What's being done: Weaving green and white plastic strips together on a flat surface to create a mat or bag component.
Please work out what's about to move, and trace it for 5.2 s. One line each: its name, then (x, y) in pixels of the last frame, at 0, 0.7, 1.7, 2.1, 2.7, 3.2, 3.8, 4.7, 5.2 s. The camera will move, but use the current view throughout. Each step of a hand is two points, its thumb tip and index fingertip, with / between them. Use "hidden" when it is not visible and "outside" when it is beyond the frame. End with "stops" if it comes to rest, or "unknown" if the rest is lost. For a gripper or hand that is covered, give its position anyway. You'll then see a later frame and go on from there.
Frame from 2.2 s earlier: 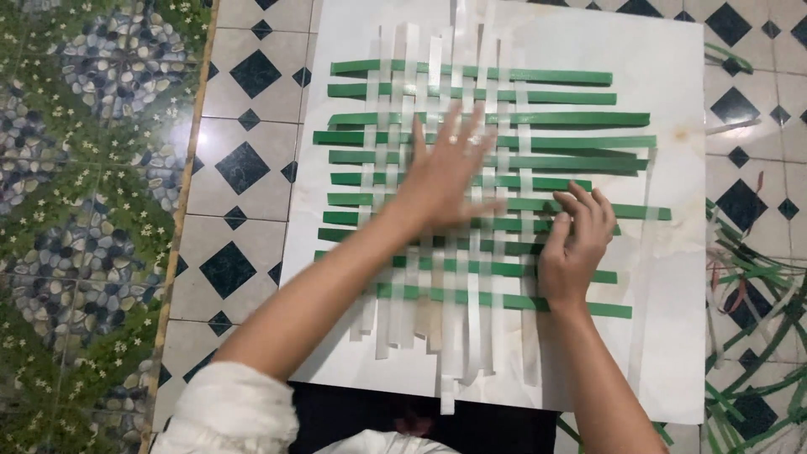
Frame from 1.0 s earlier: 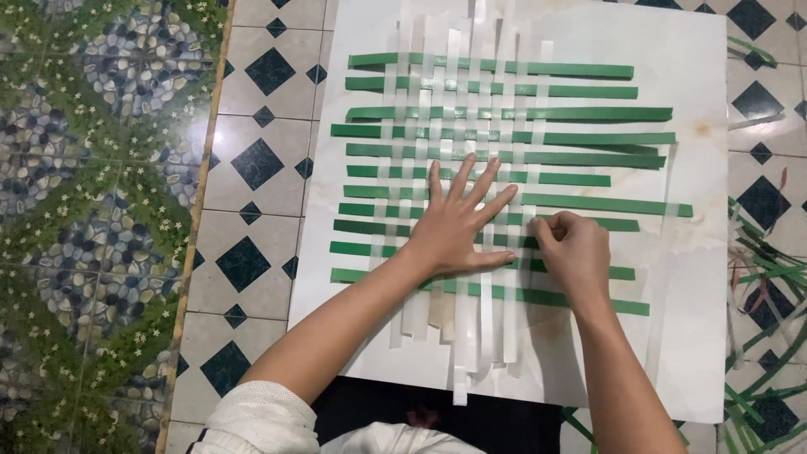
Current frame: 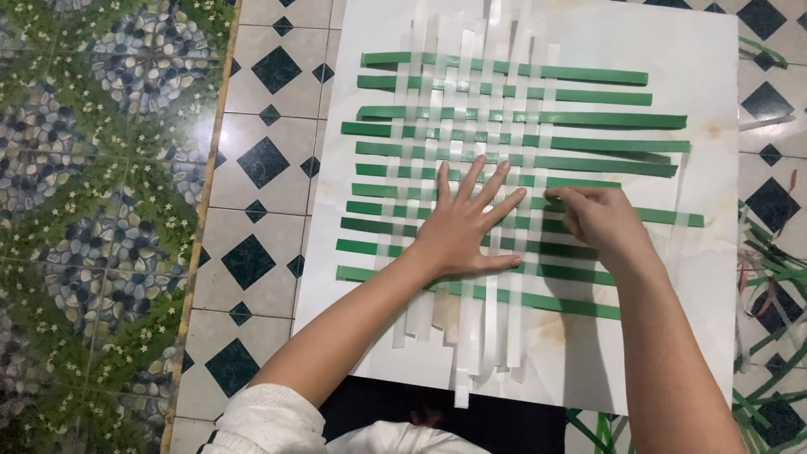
left hand: (520, 261)/(526, 192) (521, 262)/(523, 186) (477, 205)/(481, 166) (477, 205)/(480, 167) (477, 208)/(482, 169) (478, 209)/(482, 170) (480, 210)/(482, 170) (464, 225)/(476, 181) (402, 306)/(436, 233)
right hand: (564, 195)/(557, 195) (557, 195)/(548, 195) (563, 193)/(551, 195) (572, 144)/(557, 146) (561, 133)/(554, 135) (557, 139)/(558, 136) (499, 264)/(529, 207) (509, 269)/(535, 206) (508, 316)/(512, 223)

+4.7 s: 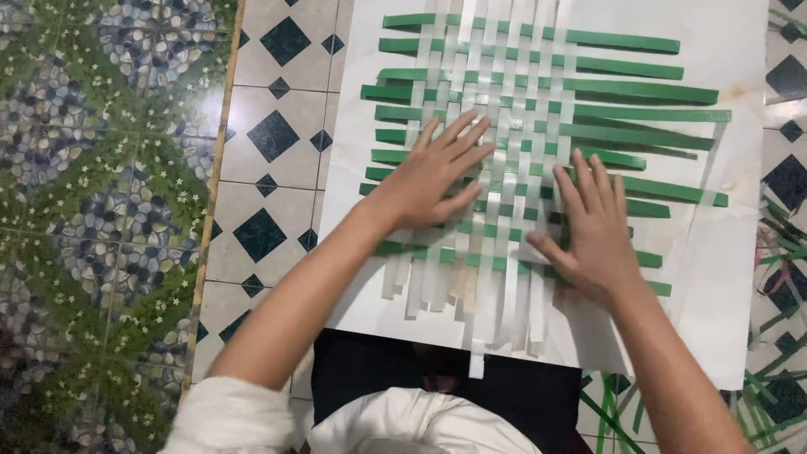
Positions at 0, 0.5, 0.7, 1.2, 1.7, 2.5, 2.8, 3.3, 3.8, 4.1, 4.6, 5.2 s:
translucent white plastic strip: (688, 246) (688, 246) (688, 246) (688, 246) (688, 246) (688, 246) (688, 246) (688, 246) (688, 246) (688, 246) (715, 270) (746, 292)
left hand: (483, 188)/(496, 142) (418, 269)/(453, 197) (420, 266)/(452, 199) (418, 253)/(451, 201) (445, 194)/(450, 153) (488, 111)/(466, 47) (489, 109)/(460, 44) (490, 103)/(460, 46) (484, 132)/(458, 67) (479, 258)/(457, 197) (472, 262)/(456, 205) unknown
right hand: (528, 232)/(555, 169) (523, 281)/(530, 188) (522, 281)/(529, 189) (529, 273)/(528, 188) (529, 218)/(545, 156) (507, 105)/(573, 45) (509, 99)/(579, 43) (520, 90)/(581, 38) (585, 224)/(626, 177) (510, 293)/(537, 245) (682, 323)/(721, 312) (690, 370)/(724, 362)

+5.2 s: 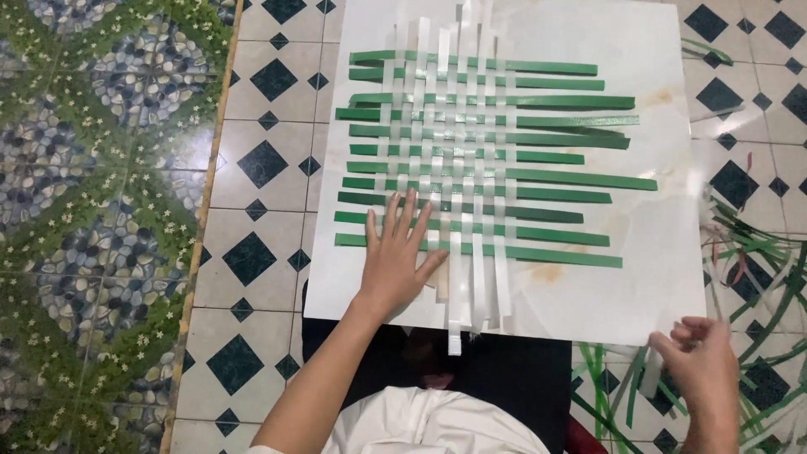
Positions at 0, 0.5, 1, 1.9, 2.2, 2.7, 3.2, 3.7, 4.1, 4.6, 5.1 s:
translucent white plastic strip: (681, 252) (751, 263) (716, 251) (525, 205) (527, 183) (506, 182) (477, 169) (453, 202) (593, 126) (564, 98) (564, 102)
right hand: (658, 340)/(687, 330) (695, 334)/(685, 323) (680, 338)/(673, 325) (513, 295)/(519, 306) (515, 293)/(518, 303) (515, 284)/(521, 294) (514, 272)/(520, 285) (515, 287)/(521, 294) (560, 182)/(549, 170) (543, 153)/(532, 156) (541, 155)/(530, 159)

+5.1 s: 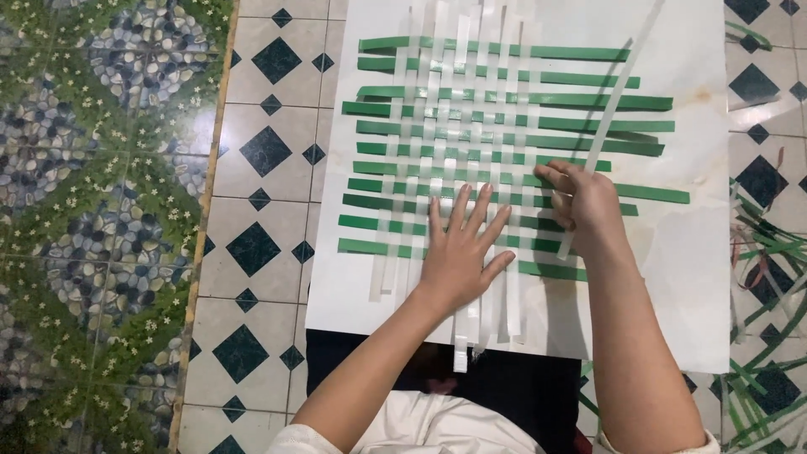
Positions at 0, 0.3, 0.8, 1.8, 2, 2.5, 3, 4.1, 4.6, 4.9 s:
translucent white plastic strip: (607, 119) (603, 116) (475, 55) (422, 61) (437, 29) (433, 20) (595, 21) (547, 366) (617, 341) (610, 331)
right hand: (568, 165)/(553, 165) (572, 166)/(556, 164) (525, 72)/(512, 55) (480, 69)/(481, 40) (484, 73)/(483, 49) (467, 64)/(465, 37) (565, 50)/(544, 33) (574, 431)/(566, 374) (637, 394)/(633, 353) (625, 377)/(619, 338)

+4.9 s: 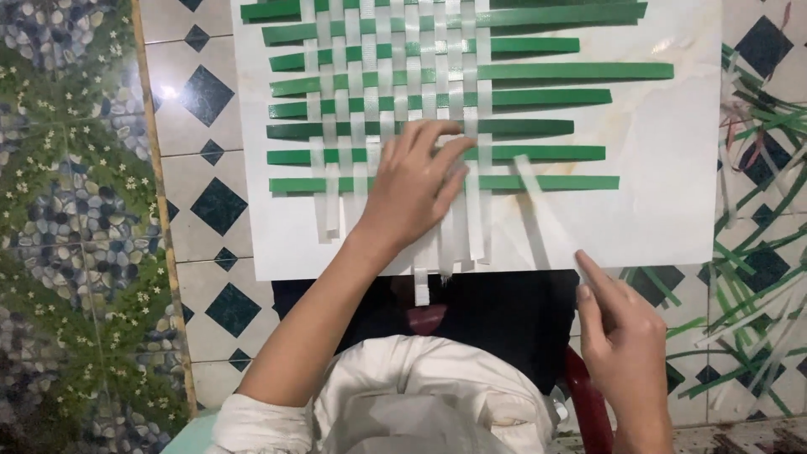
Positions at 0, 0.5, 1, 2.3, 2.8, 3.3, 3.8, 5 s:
translucent white plastic strip: (574, 250) (563, 266) (541, 268) (550, 260) (575, 262) (555, 254) (546, 248) (539, 246)
left hand: (461, 167)/(469, 142) (496, 177)/(497, 128) (501, 164)/(489, 118) (490, 128)/(520, 69) (514, 126)/(515, 82) (527, 109)/(515, 85) (526, 121)/(521, 88) (484, 81)/(506, 32)
right hand: (589, 297)/(584, 256) (555, 285)/(564, 241) (533, 274)/(543, 232) (544, 261)/(550, 214) (567, 251)/(566, 207) (550, 248)/(556, 198) (542, 243)/(553, 192) (508, 144)/(532, 90)

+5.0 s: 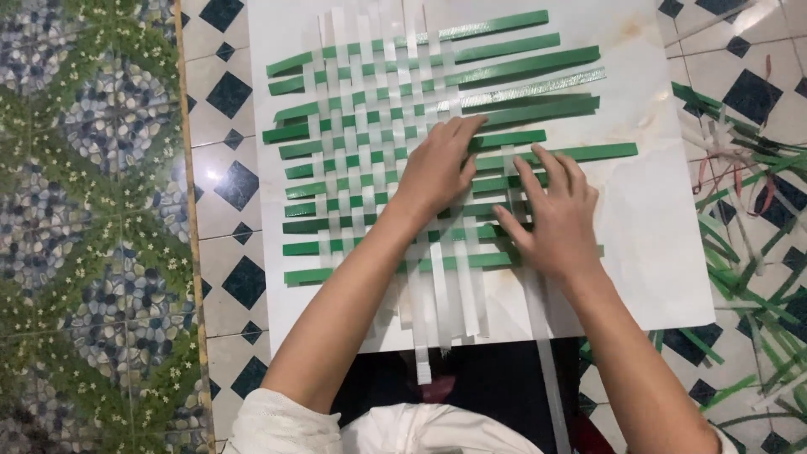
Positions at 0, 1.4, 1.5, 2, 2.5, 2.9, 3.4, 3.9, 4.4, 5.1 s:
translucent white plastic strip: (536, 303) (555, 280) (555, 280) (540, 282) (528, 281) (528, 283) (527, 282) (526, 282) (520, 281) (516, 271)
left hand: (468, 156)/(483, 115) (466, 155)/(486, 112) (470, 158)/(489, 107) (473, 154)/(491, 96) (467, 157)/(485, 102) (475, 163)/(484, 110) (467, 161)/(486, 113) (471, 156)/(487, 119) (470, 155)/(485, 120) (465, 148)/(484, 108)
right hand: (495, 208)/(512, 161) (567, 250)/(588, 232) (598, 293)/(617, 301) (559, 348)/(551, 367) (543, 350)/(535, 368) (543, 352)/(536, 372) (544, 354)/(536, 374) (542, 355)/(534, 373) (534, 356)/(527, 372) (531, 347)/(524, 364)

